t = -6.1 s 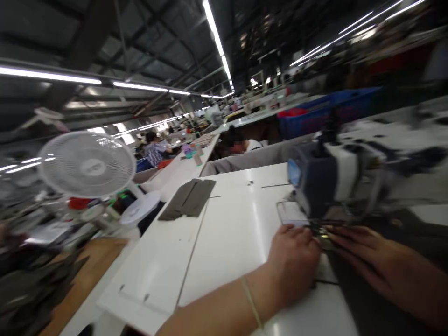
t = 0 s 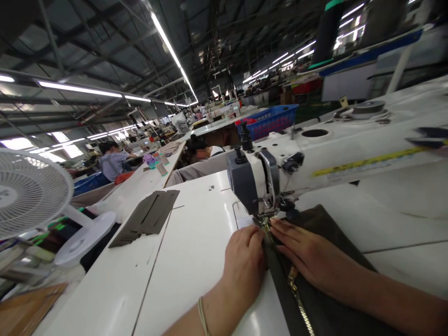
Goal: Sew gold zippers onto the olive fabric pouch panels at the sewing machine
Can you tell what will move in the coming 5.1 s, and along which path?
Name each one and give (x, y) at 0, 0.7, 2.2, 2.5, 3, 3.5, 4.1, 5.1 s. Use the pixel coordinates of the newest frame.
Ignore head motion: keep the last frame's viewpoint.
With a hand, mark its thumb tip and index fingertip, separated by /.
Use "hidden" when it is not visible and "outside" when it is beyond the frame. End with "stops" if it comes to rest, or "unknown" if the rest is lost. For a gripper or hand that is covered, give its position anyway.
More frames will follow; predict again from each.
olive pouch panel with gold zipper: (326, 275) (327, 281) (331, 266) (326, 254) (312, 234) (299, 226) (294, 230) (305, 227)
left hand: (260, 245)/(267, 237) (273, 246)/(276, 243) (278, 274)/(281, 264) (273, 262)/(276, 254) (263, 244)/(267, 241) (261, 252)/(266, 241) (270, 253)/(273, 243) (271, 262)/(275, 252)
right hand: (281, 244)/(267, 229) (285, 242)/(267, 233) (326, 324)/(296, 309) (314, 297)/(290, 294) (298, 265)/(279, 265) (284, 238)/(276, 239) (273, 229)/(281, 232) (280, 248)/(274, 235)

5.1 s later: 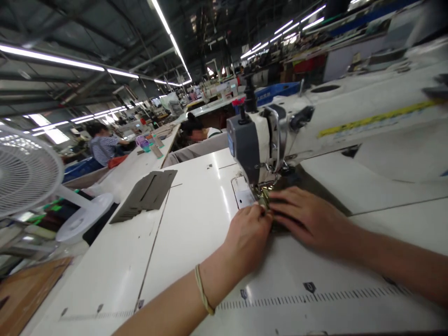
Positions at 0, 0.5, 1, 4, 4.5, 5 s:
olive pouch panel with gold zipper: (301, 194) (302, 193) (297, 188) (291, 197) (303, 209) (315, 220)
left hand: (267, 226)/(271, 218) (268, 218)/(270, 219) (262, 214)/(266, 209) (244, 203)/(249, 212) unknown
right hand: (276, 214)/(270, 204) (288, 217)/(268, 210) (282, 209)/(265, 202) unknown

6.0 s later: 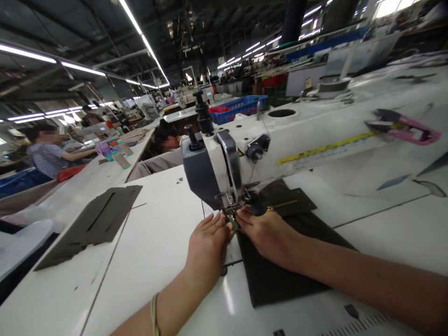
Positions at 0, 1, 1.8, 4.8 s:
olive pouch panel with gold zipper: (288, 257) (280, 248) (281, 249) hidden
right hand: (249, 227)/(236, 226) (242, 220)/(231, 223) (240, 223)/(232, 224) unknown

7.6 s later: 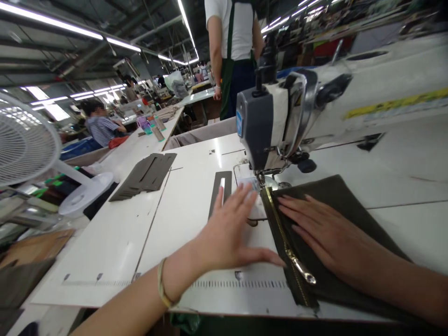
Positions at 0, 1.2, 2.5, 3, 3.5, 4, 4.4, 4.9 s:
olive pouch panel with gold zipper: (333, 243) (332, 240) (338, 223) (341, 228) (330, 226) (325, 212) (319, 202) (322, 201)
olive slotted zipper frame strip: (221, 193) (233, 251) (294, 221) (296, 229) (288, 230) (285, 220) (283, 211) (284, 209)
left hand: (275, 262)/(255, 193) (228, 218)/(240, 201) (261, 214)/(277, 207) (272, 216)/(280, 207) (274, 217)/(275, 211) (267, 205)/(270, 201) (268, 202)/(270, 197) (267, 201)/(270, 194)
right hand: (302, 226)/(283, 206) (288, 250)/(274, 201) (287, 220)/(272, 196) (300, 229)/(276, 202) (299, 232)/(276, 206) (293, 217)/(272, 193) (294, 214)/(271, 190) (294, 212)/(270, 187)

